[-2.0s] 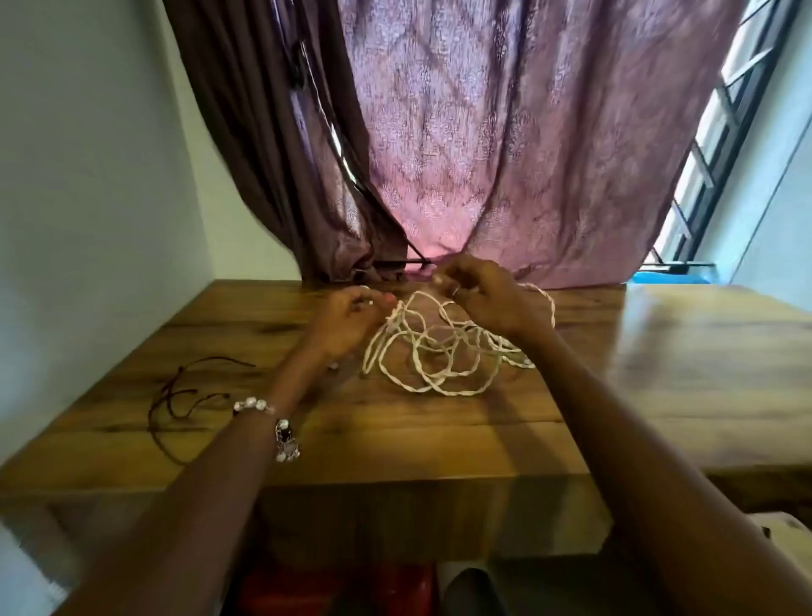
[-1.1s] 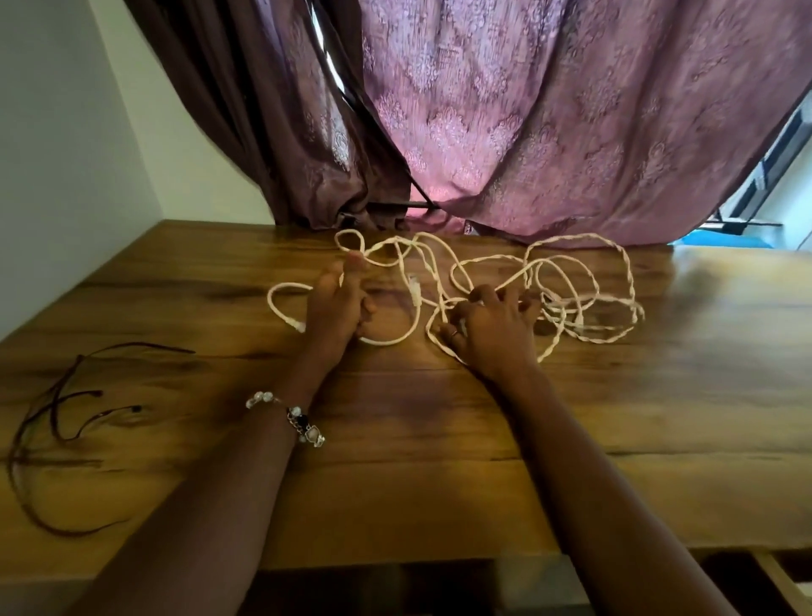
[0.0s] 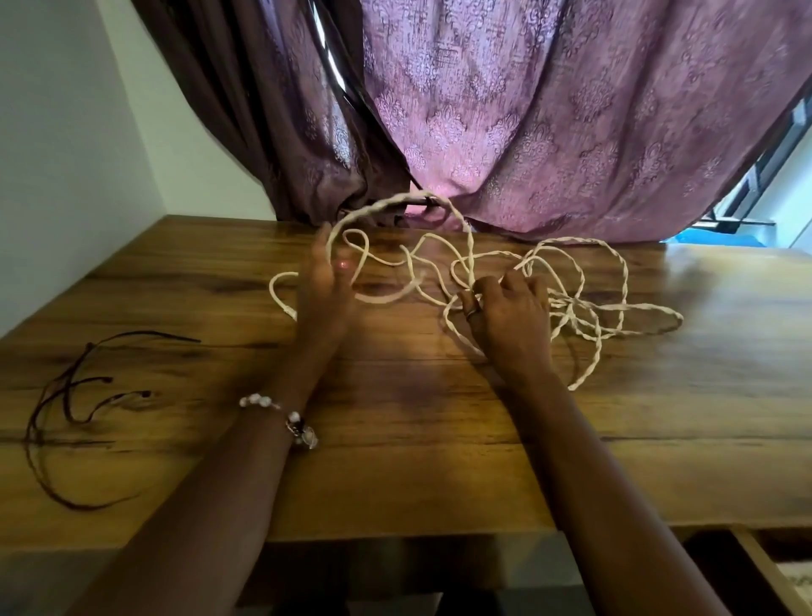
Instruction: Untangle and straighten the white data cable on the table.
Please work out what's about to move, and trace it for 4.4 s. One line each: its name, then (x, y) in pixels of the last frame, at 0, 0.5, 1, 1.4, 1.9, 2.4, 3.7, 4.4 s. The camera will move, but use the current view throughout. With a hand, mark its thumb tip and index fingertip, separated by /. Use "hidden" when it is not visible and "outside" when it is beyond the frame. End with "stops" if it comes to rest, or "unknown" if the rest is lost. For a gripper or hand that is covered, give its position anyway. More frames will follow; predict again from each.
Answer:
white twisted data cable: (450, 254) (461, 284) (451, 322) (438, 336) (450, 286) (474, 253) (478, 310) (500, 304)
white twisted data cable: (596, 298) (600, 302) (577, 286) (613, 261) (625, 260) (655, 314) (629, 301) (692, 253)
left hand: (345, 261)/(325, 230) (449, 303)/(448, 249) (396, 254)/(401, 258) (358, 254)/(367, 264) (547, 336)/(531, 312) (421, 129)/(443, 143) (420, 276)/(398, 288) (442, 304)/(447, 285)
right hand: (469, 289)/(486, 296) (473, 283)/(471, 268) (525, 319)/(526, 298) (691, 207)/(676, 211) (679, 178)/(657, 195) (732, 310)/(737, 313) (576, 253)/(561, 238) (740, 105)/(784, 62)

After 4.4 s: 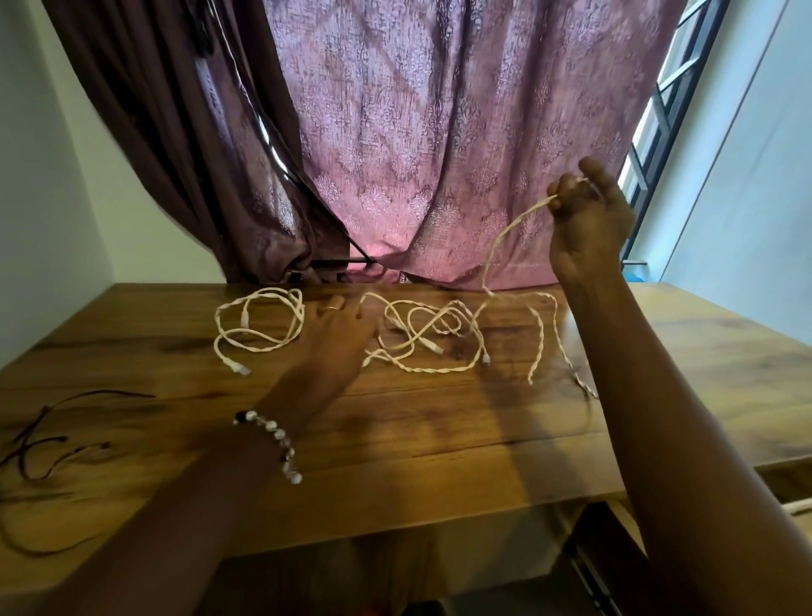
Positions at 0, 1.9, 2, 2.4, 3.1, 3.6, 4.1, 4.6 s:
white twisted data cable: (421, 340) (423, 380) (424, 382) (447, 374) (442, 356) (366, 318) (354, 345) (369, 356)
white smooth data cable: (273, 320) (459, 278) (448, 295) (437, 324) (418, 294) (450, 317) (442, 310) (419, 331)
white twisted data cable: (539, 292) (600, 411) stops
left hand: (374, 344)/(378, 329) (347, 397)/(337, 379) (332, 386)/(327, 358) unknown
right hand: (554, 195)/(574, 169) (588, 232)/(588, 225) (579, 239)/(575, 240) (551, 286)/(554, 284) (458, 333)/(448, 308) (508, 291)/(496, 277) (513, 289)/(499, 266) (426, 341)/(423, 336)

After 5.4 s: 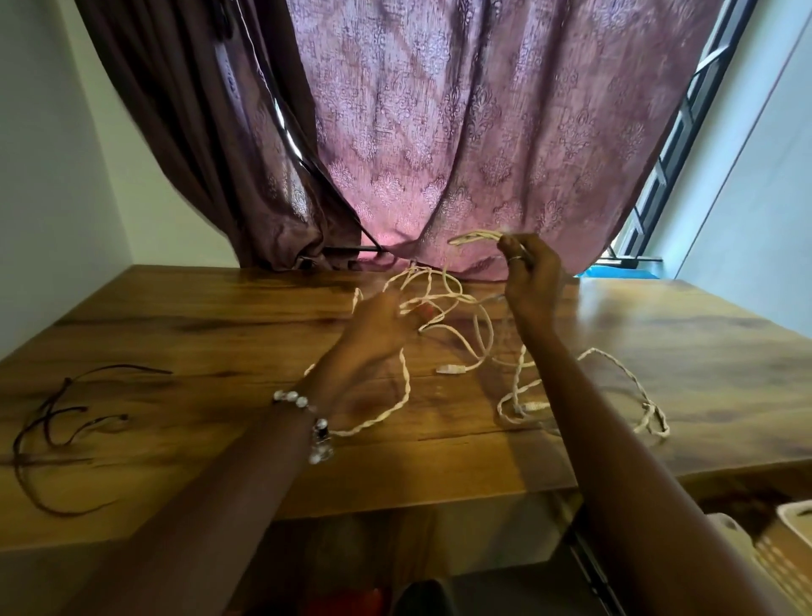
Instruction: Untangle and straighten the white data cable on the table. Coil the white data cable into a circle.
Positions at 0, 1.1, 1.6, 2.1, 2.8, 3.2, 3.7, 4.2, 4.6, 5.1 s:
white twisted data cable: (403, 356) (312, 324) (336, 349) (337, 352) (302, 340) (329, 357) (336, 354) (324, 347) (337, 350) (386, 353)
white smooth data cable: (463, 305) (477, 324) (490, 324) (498, 319) (492, 333) (523, 334) (537, 327) (565, 330) (556, 323) (556, 323)
left hand: (436, 307)/(421, 310) (262, 306)/(279, 302) (349, 319)/(354, 335) (394, 353)/(393, 352) (352, 305)/(359, 310) (396, 331)/(399, 333) (384, 329)/(400, 310) (357, 307)/(361, 293) (378, 317)/(379, 307) (363, 278)/(355, 269)
right hand: (506, 242)/(500, 246) (570, 295)/(566, 290) (443, 342)/(446, 331) (464, 335)/(448, 329) (512, 323)/(507, 318) (439, 342)/(438, 347) (475, 329)/(477, 322) (496, 329)/(508, 326) (387, 312)/(382, 305) (432, 286)/(429, 294)

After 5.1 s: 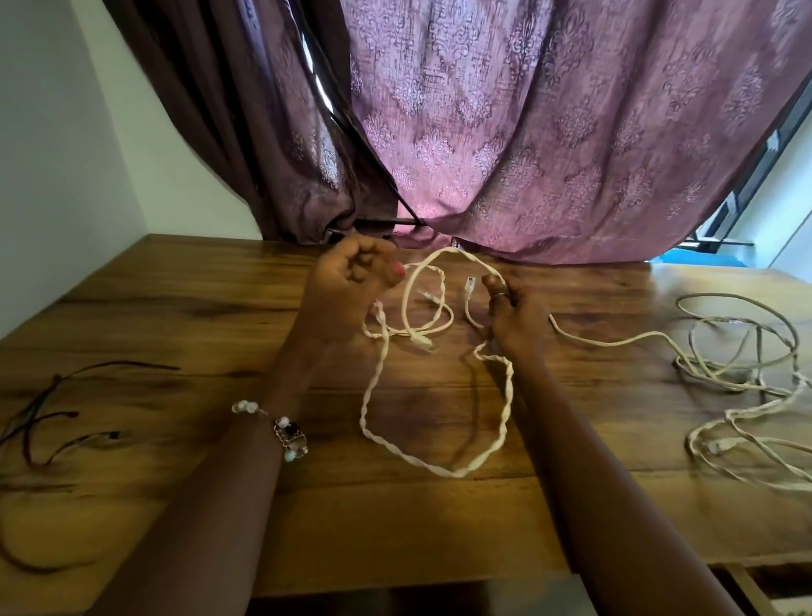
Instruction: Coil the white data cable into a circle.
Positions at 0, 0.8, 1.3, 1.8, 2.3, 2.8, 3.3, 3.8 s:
white twisted data cable: (425, 349) (410, 348) (381, 324) (401, 314) (397, 310) (388, 313) (382, 304) (398, 315)
left hand: (407, 265)/(397, 252) (289, 227)/(332, 218) (320, 233)/(329, 209) (338, 232)/(352, 202) (339, 236)/(355, 210) (374, 238)/(391, 210) (359, 226)/(367, 194) (402, 263)/(414, 283)
right hand: (489, 274)/(483, 283) (418, 339)/(405, 297) (407, 328)/(382, 316) (462, 304)/(462, 300) (430, 306)/(420, 294) (406, 269)/(395, 268) (415, 259)/(401, 248) (429, 263)/(432, 247)

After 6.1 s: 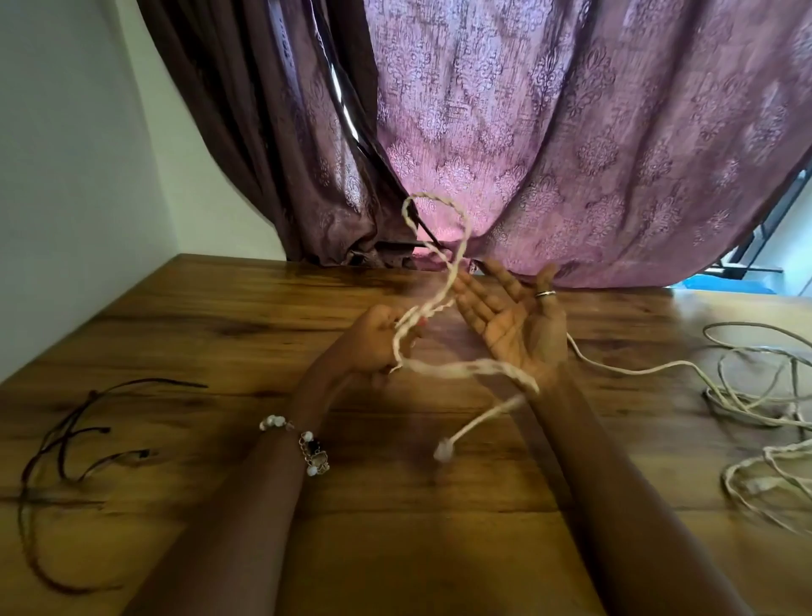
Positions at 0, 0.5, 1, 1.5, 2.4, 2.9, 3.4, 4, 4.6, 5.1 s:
white twisted data cable: (431, 318) (404, 336) (412, 315) (404, 303) (374, 306) (434, 344) (414, 341) (390, 312) (396, 333) (422, 345)
left hand: (426, 333)/(422, 342) (402, 323)/(394, 346) (364, 258)/(363, 297) (354, 252)/(365, 290) (337, 246)/(364, 262) (428, 306)/(423, 339) (412, 305)/(410, 324) (358, 268)/(356, 291) (398, 286)/(411, 309) (404, 280)/(414, 316)
right hand: (527, 259)/(468, 268) (424, 315)/(418, 287) (517, 292)/(506, 266) (433, 330)/(420, 316) (422, 330)/(407, 324) (443, 302)/(450, 301) (426, 319)/(431, 312) (417, 347)/(418, 308) (417, 317)/(408, 309) (429, 322)/(429, 299)

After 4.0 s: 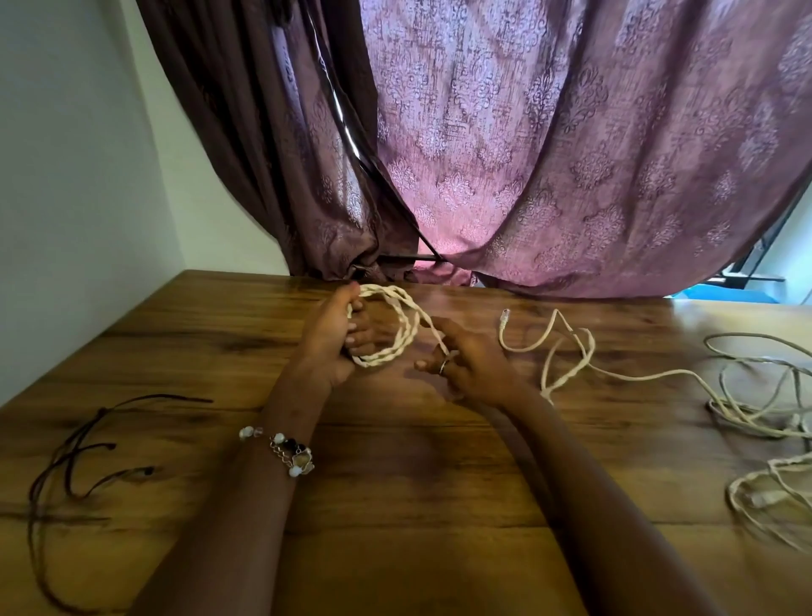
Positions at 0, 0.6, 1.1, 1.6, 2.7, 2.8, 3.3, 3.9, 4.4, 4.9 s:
white twisted data cable: (391, 326) (397, 347) (422, 358) (420, 365) (371, 315) (385, 317) (420, 358) (413, 368) (412, 361) (423, 378)
left hand: (359, 283)/(357, 306) (398, 301)/(411, 323) (404, 294)/(414, 330) (413, 306)/(422, 343) (332, 275)/(367, 289) (364, 280)/(401, 302) (407, 301)/(421, 349) (396, 286)/(405, 336) (397, 291)/(403, 319) (411, 310)/(407, 335)
right hand: (418, 360)/(419, 321) (417, 331)/(408, 324) (429, 336)/(429, 313) (430, 337)/(433, 335) (404, 344)/(401, 340) (402, 343)/(400, 339) (417, 335)/(431, 317) (435, 335)/(417, 315) (436, 327)/(424, 296) (424, 332)/(413, 337)

